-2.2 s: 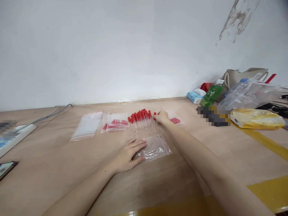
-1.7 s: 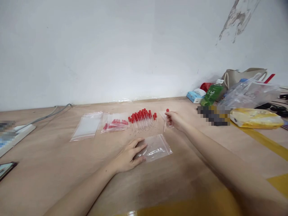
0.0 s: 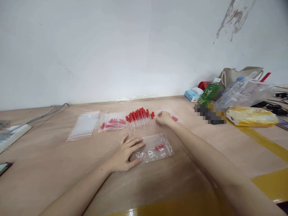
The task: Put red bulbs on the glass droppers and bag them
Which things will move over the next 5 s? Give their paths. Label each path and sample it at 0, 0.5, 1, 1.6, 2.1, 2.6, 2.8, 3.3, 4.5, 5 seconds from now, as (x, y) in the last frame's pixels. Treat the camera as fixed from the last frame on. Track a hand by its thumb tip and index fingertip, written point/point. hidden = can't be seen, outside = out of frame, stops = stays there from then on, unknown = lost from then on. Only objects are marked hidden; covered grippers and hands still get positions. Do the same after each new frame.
glass dropper with red bulb: (154, 119) (165, 117) (173, 133) (160, 146) (155, 149) stops
glass dropper with red bulb: (153, 121) (153, 121) (153, 121) (153, 121) (153, 121) (158, 122) (170, 123) (175, 132) (155, 146) (155, 146)
right hand: (157, 120)/(158, 119) (164, 118)/(166, 110) (173, 131)/(177, 126) (169, 144)/(167, 141) (169, 127)/(168, 124) (158, 120)/(161, 113) (171, 120)/(174, 113) (175, 129)/(178, 128) (159, 122)/(159, 123) (148, 117)/(148, 116)

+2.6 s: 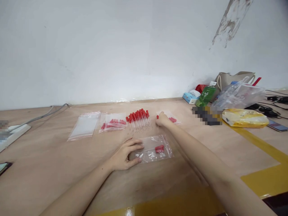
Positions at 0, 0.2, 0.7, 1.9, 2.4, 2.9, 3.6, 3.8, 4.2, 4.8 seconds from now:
glass dropper with red bulb: (158, 122) (170, 123) (174, 131) (155, 145) stops
glass dropper with red bulb: hidden hidden hidden (149, 118) (148, 118) (172, 124) (166, 136) (161, 141) (154, 142) (154, 142)
left hand: (141, 160)/(145, 147) (141, 159)/(146, 148) (142, 158)/(146, 144) (142, 158)/(147, 144) (142, 158)/(146, 145) (142, 158)/(146, 144) (142, 157)/(145, 140) (143, 157)/(146, 140) (142, 157)/(146, 140) (142, 158)/(147, 144)
right hand: (158, 121)/(161, 114) (170, 120)/(173, 114) (174, 129)/(177, 128) (159, 123)/(159, 124) (148, 118)/(148, 117) (170, 123)/(173, 114) (172, 134)/(173, 133) (167, 140)/(166, 138) (165, 142)/(163, 140) (157, 118)/(158, 117)

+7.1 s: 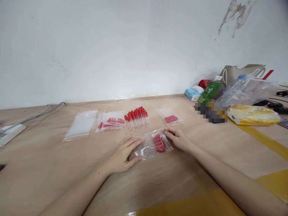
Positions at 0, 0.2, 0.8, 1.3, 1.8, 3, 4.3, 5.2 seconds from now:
clear zip bag: (153, 145) (153, 145) (169, 117) (168, 115) stops
clear zip bag: (81, 125) (81, 125) (81, 125) (81, 124) (129, 132) (142, 157) (143, 145) (151, 146)
glass dropper with red bulb: hidden hidden hidden (147, 119) (148, 119) (169, 127) (157, 146) (153, 152)
left hand: (141, 157)/(145, 140) (140, 157)/(144, 141) (98, 126)/(96, 122) (85, 130)/(85, 134) (128, 141)/(131, 136) (143, 172)/(151, 155) (151, 156)/(153, 141) (141, 158)/(146, 145)
right hand: (164, 132)/(160, 132) (161, 136)/(160, 136) (180, 113)/(181, 115) (177, 117)/(182, 116) (149, 120)/(148, 121) (168, 127)/(168, 118) (168, 148)/(169, 142) (166, 146)/(166, 152)

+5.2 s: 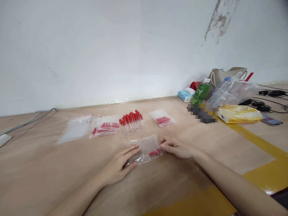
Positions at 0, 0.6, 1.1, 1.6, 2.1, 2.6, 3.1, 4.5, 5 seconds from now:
glass dropper with red bulb: hidden hidden hidden (140, 118) (166, 126) (157, 143) (147, 151) stops
right hand: (161, 149)/(161, 155) (159, 145)/(163, 146) (149, 123)/(149, 123) (135, 111)/(136, 112) (169, 113)/(172, 114) (163, 140)/(164, 139) (160, 138)/(159, 137) (173, 129)/(177, 122) (168, 133)/(172, 127)

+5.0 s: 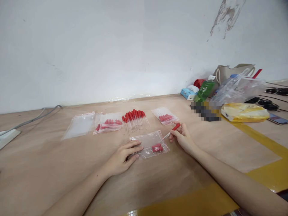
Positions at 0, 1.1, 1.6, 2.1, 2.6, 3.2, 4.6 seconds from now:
glass dropper with red bulb: (171, 132) (149, 143) stops
glass dropper with red bulb: hidden hidden (146, 119) (146, 120) (157, 119) (168, 132) (148, 143)
right hand: (170, 130)/(174, 124) (159, 137)/(158, 136) (160, 124)/(161, 123) (145, 119)/(144, 118) (156, 119)/(156, 112) (168, 130)/(174, 125) (145, 119)/(145, 116)

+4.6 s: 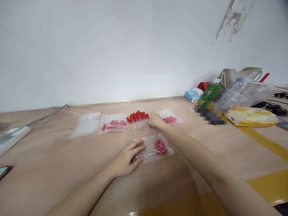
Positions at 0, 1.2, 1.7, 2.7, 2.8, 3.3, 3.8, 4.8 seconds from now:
clear zip bag: (154, 148) (155, 147) (155, 147) (154, 145) (154, 145) (155, 146) (155, 147) (164, 119)
glass dropper with red bulb: (149, 121) (169, 132) (159, 139) (154, 141) (154, 141) hidden hidden hidden
left hand: (142, 158)/(148, 146) (141, 158)/(144, 139) (142, 158)/(145, 140) (142, 158)/(147, 149) (142, 157)/(147, 148) (142, 158)/(148, 147) (142, 158)/(148, 147) (96, 127)/(94, 122)
right hand: (149, 120)/(149, 117) (171, 129)/(175, 128) (163, 139)/(166, 137) (163, 136)/(163, 134) (163, 137)/(162, 138) (161, 137)/(161, 143) (159, 137)/(160, 141) (171, 115)/(172, 118)

